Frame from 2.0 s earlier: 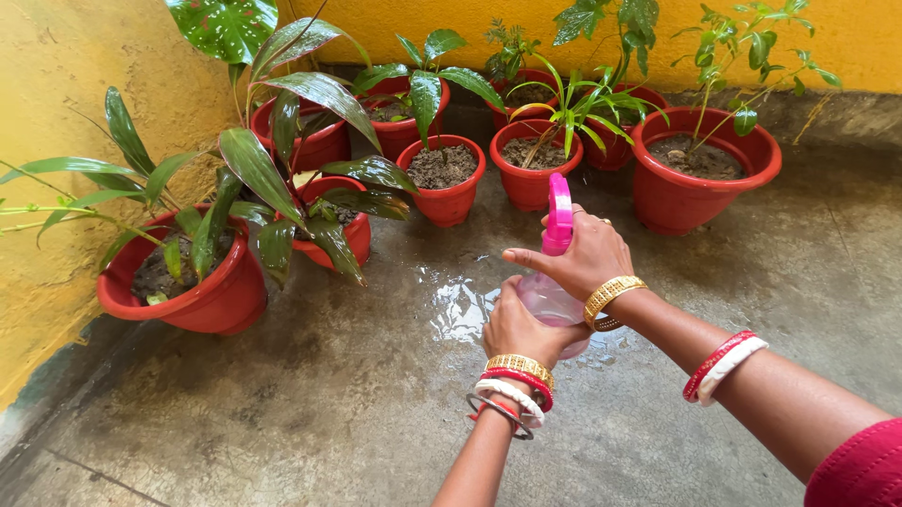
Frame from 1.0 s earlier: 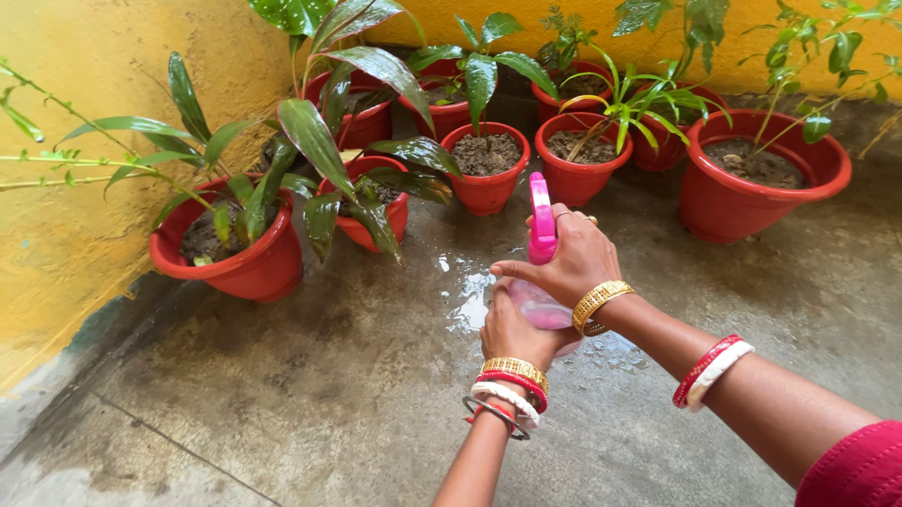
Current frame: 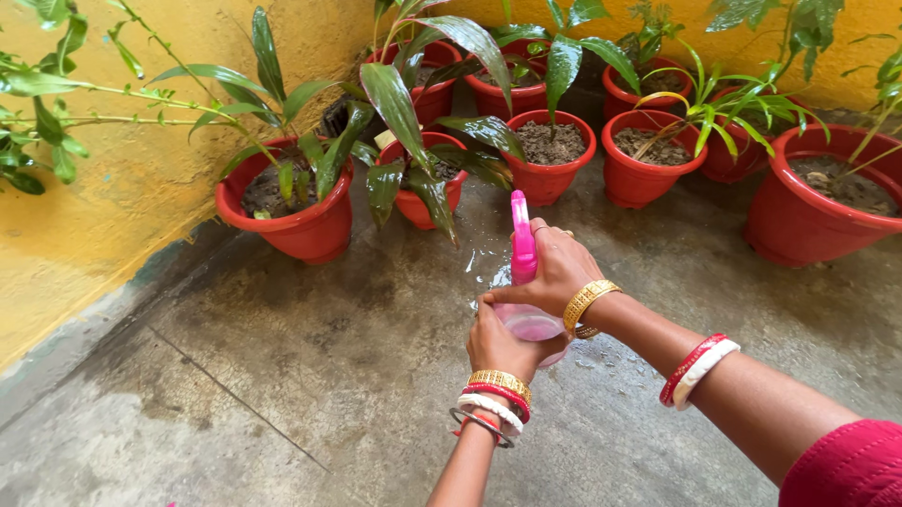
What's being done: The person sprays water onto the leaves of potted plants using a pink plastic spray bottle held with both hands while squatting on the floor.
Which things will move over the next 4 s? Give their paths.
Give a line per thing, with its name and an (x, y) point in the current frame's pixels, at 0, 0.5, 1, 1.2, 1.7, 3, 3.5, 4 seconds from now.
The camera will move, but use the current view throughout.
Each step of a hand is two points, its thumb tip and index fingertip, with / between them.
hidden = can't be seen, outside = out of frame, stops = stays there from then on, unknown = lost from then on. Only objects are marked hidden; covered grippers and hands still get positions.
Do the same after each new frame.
clear spray bottle with pink trigger head: (528, 296) (515, 297) (497, 292) (485, 288) (460, 268) (595, 232) (657, 234) (721, 234)
left hand: (568, 337)/(501, 298) (557, 338)/(486, 296) (542, 330)/(466, 295) (529, 322)/(451, 287) (515, 293)/(446, 279) (661, 273)/(573, 242) (715, 289)/(630, 246) (784, 295)/(693, 242)
right hand: (489, 304)/(525, 245) (478, 301)/(511, 244) (459, 293)/(491, 241) (442, 287)/(476, 237) (429, 243)/(446, 210) (564, 192)/(594, 175) (627, 194)/(650, 168) (696, 190)/(726, 167)

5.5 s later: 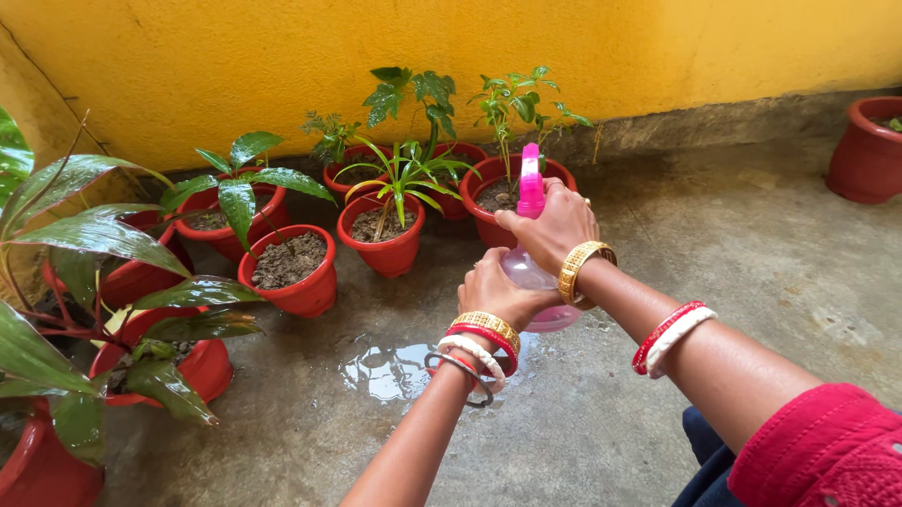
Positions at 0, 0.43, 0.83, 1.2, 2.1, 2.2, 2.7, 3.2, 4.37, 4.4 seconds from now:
clear spray bottle with pink trigger head: (531, 253) (519, 268) (480, 281) (449, 296) (398, 316) (396, 319) (375, 332) (362, 341) (265, 404) (263, 406)
left hand: (576, 299)/(510, 255) (558, 314)/(498, 273) (520, 323)/(465, 292) (488, 336)/(431, 311) (439, 353)/(382, 333) (438, 356)/(379, 335) (418, 365)/(360, 343) (407, 374)/(348, 355) (317, 428)/(243, 420) (315, 428)/(244, 421)
right hand: (500, 215)/(533, 204) (491, 232)/(520, 221) (454, 247)/(478, 240) (425, 264)/(449, 259) (363, 289)/(394, 272) (363, 288)/(390, 275) (341, 302)/(369, 284) (326, 311)/(355, 292) (206, 386)/(243, 343) (202, 388)/(241, 343)

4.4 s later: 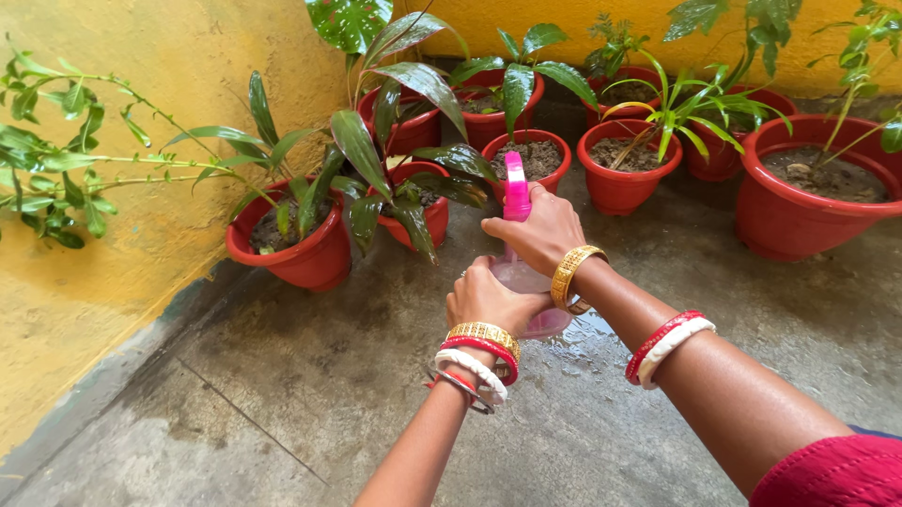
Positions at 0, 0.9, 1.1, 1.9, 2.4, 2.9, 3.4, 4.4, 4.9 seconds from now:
clear spray bottle with pink trigger head: (521, 261) (502, 273) (500, 276) (485, 282) (488, 282) (512, 277) (531, 271) (584, 267) (611, 267)
left hand: (561, 297)/(501, 266) (543, 308)/(482, 273) (540, 308)/(480, 280) (526, 313)/(467, 291) (529, 315)/(470, 295) (554, 308)/(492, 284) (574, 306)/(514, 279) (627, 309)/(563, 268) (654, 314)/(590, 269)
right hand: (489, 225)/(519, 205) (475, 238)/(501, 221) (464, 247)/(492, 218) (450, 254)/(475, 234) (454, 256)/(478, 233) (482, 244)/(506, 225) (503, 237)/(530, 220) (562, 229)/(588, 210) (590, 227)/(619, 209)

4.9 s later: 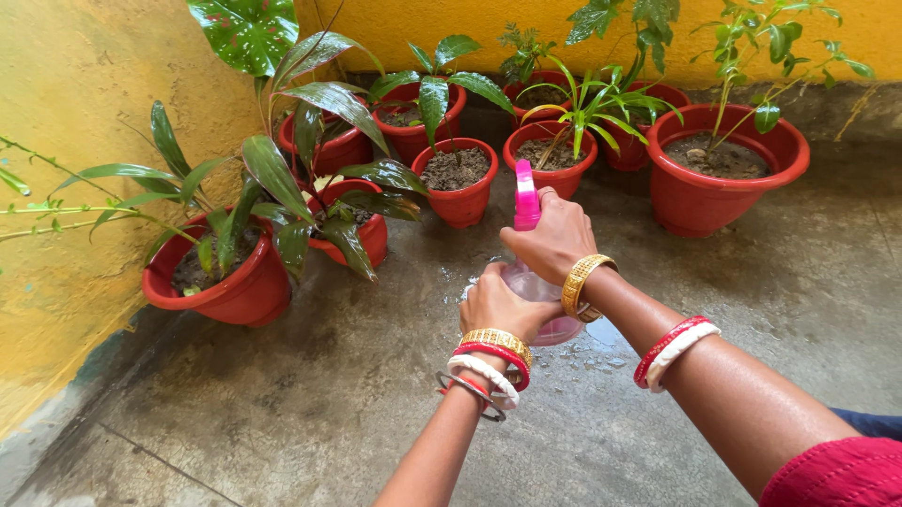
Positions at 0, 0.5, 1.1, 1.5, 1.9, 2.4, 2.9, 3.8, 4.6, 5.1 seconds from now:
clear spray bottle with pink trigger head: (531, 268) (559, 262) (599, 263) (636, 265) (672, 265) (687, 273) (688, 274) (655, 260) (626, 248) (577, 255)
left hand: (573, 308)/(513, 271) (601, 304)/(542, 263) (637, 308)/(584, 260) (670, 312)/(617, 255) (699, 319)/(645, 250) (713, 325)/(655, 262) (711, 328)/(656, 263) (681, 310)/(620, 249) (665, 299)/(589, 239) (616, 299)/(545, 253)
right hand: (508, 231)/(533, 211) (538, 222)/(565, 203) (588, 218)/(614, 203) (625, 213)/(657, 199) (666, 215)/(708, 203) (685, 224)/(730, 213) (682, 225)/(732, 215) (636, 211)/(679, 200) (606, 200)/(640, 188) (553, 210)/(584, 198)

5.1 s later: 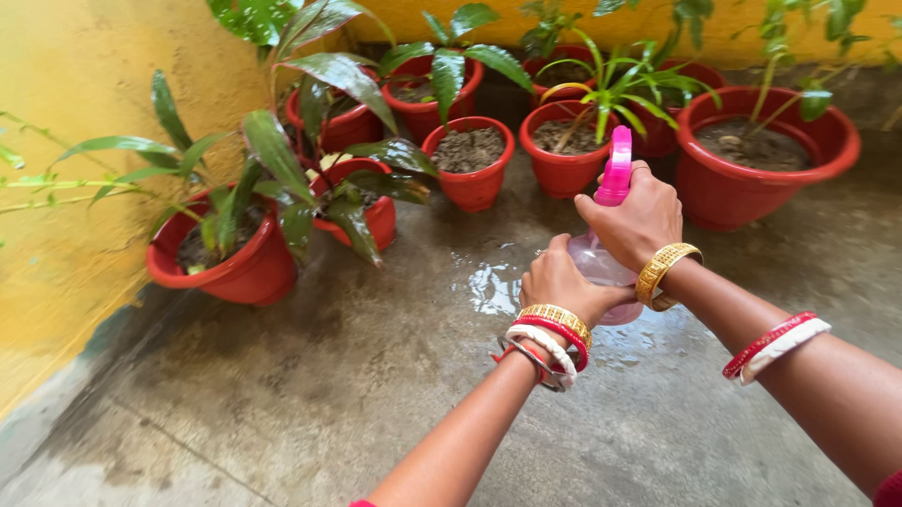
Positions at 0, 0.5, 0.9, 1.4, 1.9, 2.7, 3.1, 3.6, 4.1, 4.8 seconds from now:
clear spray bottle with pink trigger head: (603, 246) (552, 237) (519, 233) (481, 226) (467, 220) (432, 230) (415, 240) (399, 246) (398, 254) (450, 240)
left hand: (645, 295)/(569, 243) (588, 279)/(529, 239) (555, 275)/(489, 234) (510, 256)/(457, 230) (500, 249)/(446, 225) (463, 254)/(407, 235) (446, 262)/(396, 249) (428, 261)/(385, 262) (435, 269)/(391, 274) (486, 262)/(437, 261)
right hand: (580, 198)/(614, 186) (526, 193)/(560, 179) (490, 188)/(523, 176) (445, 191)/(476, 165) (431, 191)/(454, 167) (392, 201)/(419, 176) (377, 211)/(402, 186) (357, 222)/(379, 197) (355, 238)/(371, 205) (416, 217)/(437, 190)

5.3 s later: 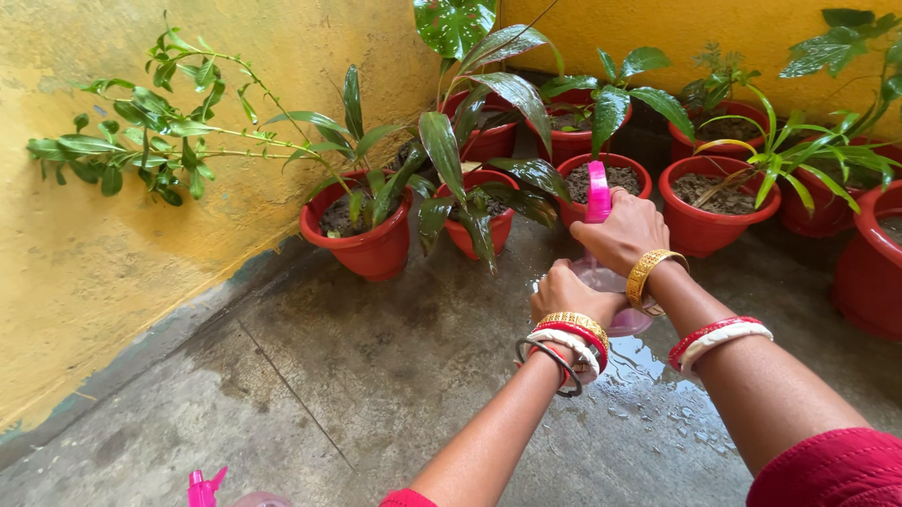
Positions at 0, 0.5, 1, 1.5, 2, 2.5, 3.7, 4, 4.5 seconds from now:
clear spray bottle with pink trigger head: (600, 262) (638, 265) (680, 273) (711, 279) (757, 289) (833, 299) outside outside outside
left hand: (636, 299)/(569, 266) (675, 308)/(603, 265) (714, 321)/(644, 269) (745, 331)/(674, 276) (790, 342)/(713, 280) (857, 361)/(773, 284) outside outside outside
right hand: (578, 227)/(605, 216) (622, 227)/(641, 220) (669, 232)/(692, 227) (700, 235)/(727, 231) (749, 241)/(779, 240) (833, 249)/(868, 257) outside outside outside

